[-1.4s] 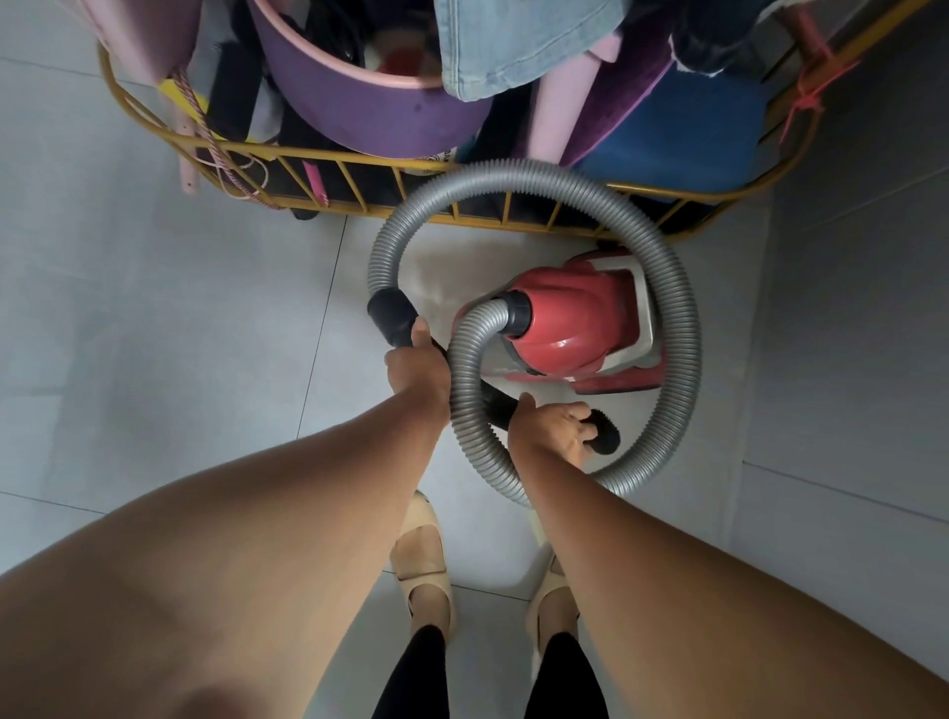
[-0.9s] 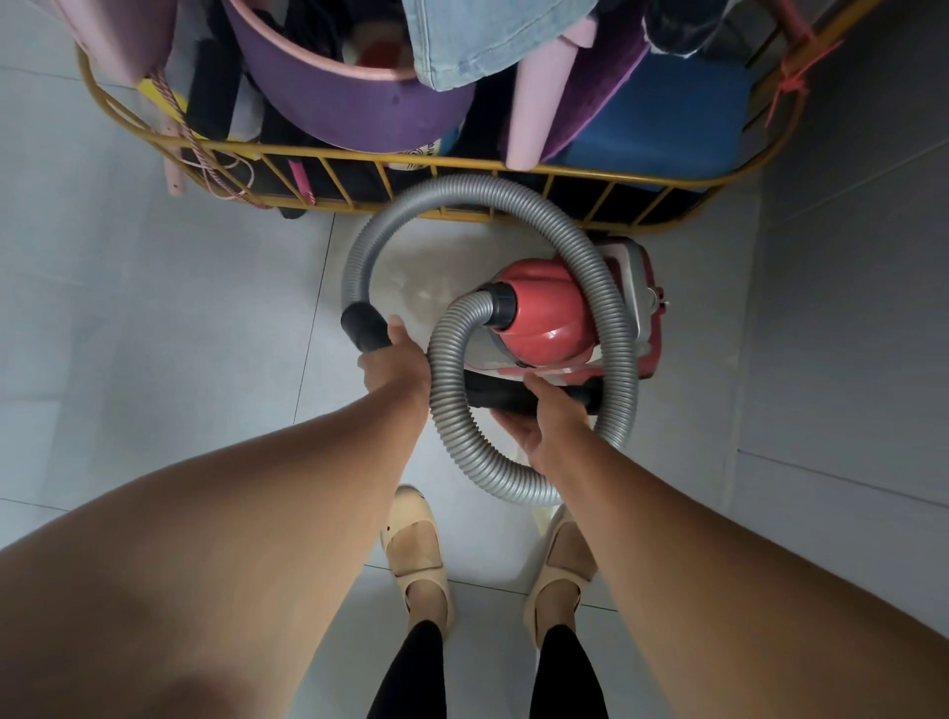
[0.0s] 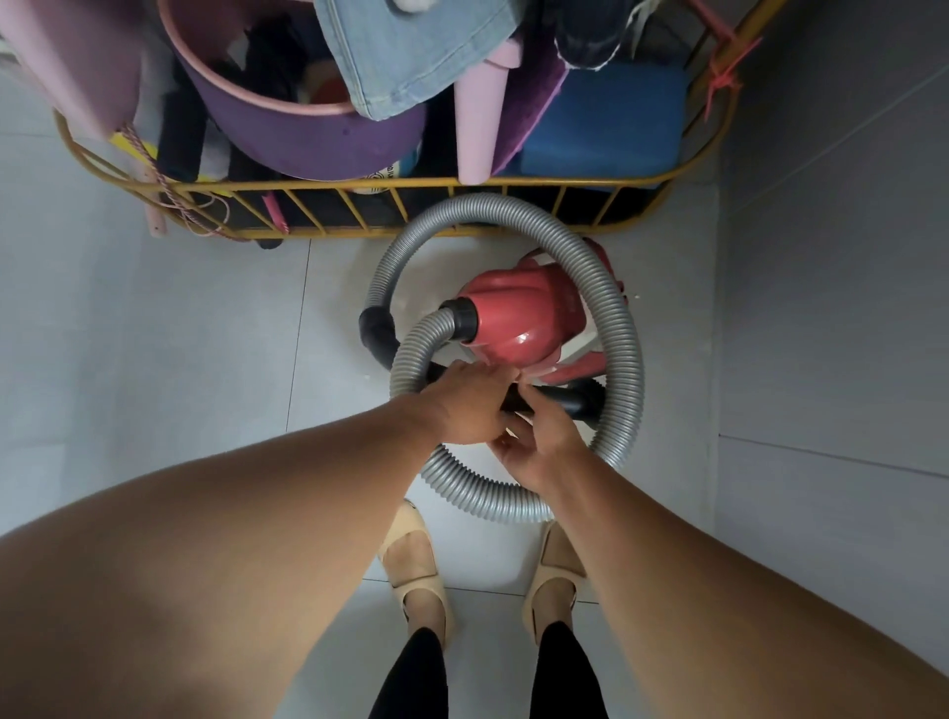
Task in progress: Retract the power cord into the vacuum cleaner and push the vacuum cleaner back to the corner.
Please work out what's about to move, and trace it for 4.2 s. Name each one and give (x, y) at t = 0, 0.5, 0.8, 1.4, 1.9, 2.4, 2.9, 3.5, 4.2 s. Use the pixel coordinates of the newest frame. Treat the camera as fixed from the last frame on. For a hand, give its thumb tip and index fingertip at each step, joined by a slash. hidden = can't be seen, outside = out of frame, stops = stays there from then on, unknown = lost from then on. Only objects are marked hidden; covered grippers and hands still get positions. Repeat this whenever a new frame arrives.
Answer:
red vacuum cleaner with grey hose: (516, 317) (530, 313) (542, 320) (542, 321) (546, 317) (546, 316) (543, 316) (545, 311) (563, 299)
left hand: (503, 410)/(516, 379) (531, 397)/(538, 359) (457, 399)/(417, 330) (448, 376)/(453, 307) (495, 383)/(529, 339) (504, 390)/(523, 362) (494, 389)/(513, 365) (506, 410)/(530, 371) (503, 404)/(556, 335)
right hand: (509, 379)/(493, 381) (596, 361)/(584, 367) (656, 350)/(645, 359) (603, 394)/(657, 389) (618, 411)/(634, 362) (618, 395)/(618, 381) (589, 421)/(578, 377) (627, 448)/(628, 394) (652, 470)/(655, 390)

